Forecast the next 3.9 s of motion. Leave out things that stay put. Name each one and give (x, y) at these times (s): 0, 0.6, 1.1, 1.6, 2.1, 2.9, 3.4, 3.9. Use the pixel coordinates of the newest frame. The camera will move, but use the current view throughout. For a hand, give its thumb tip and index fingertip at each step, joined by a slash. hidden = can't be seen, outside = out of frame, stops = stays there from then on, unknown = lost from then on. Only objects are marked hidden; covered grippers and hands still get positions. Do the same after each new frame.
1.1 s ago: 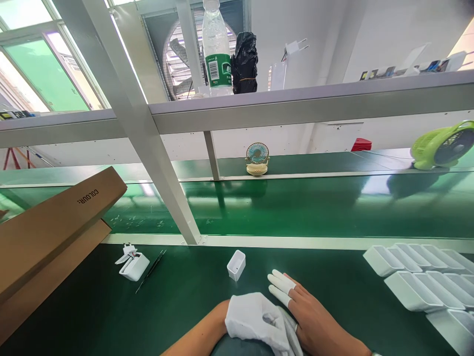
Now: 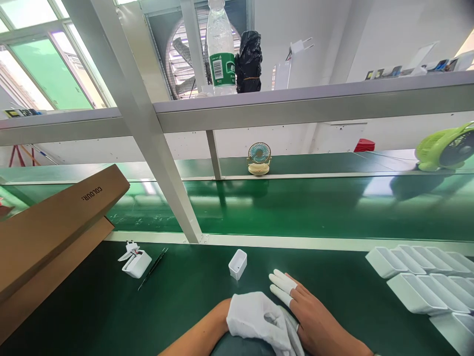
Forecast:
left hand: (291, 354)/(295, 353) (291, 352)/(288, 348) (290, 354)/(290, 350) (291, 352)/(289, 351) (293, 348)/(303, 340) outside/(303, 336) (290, 350)/(303, 338) (296, 339)/(305, 341)
right hand: (304, 318)/(272, 291) (303, 317)/(272, 293) (304, 317)/(272, 295) (306, 320)/(271, 293) (294, 310)/(272, 292) (294, 311)/(292, 320) (289, 315)/(274, 296) (283, 305)/(273, 281)

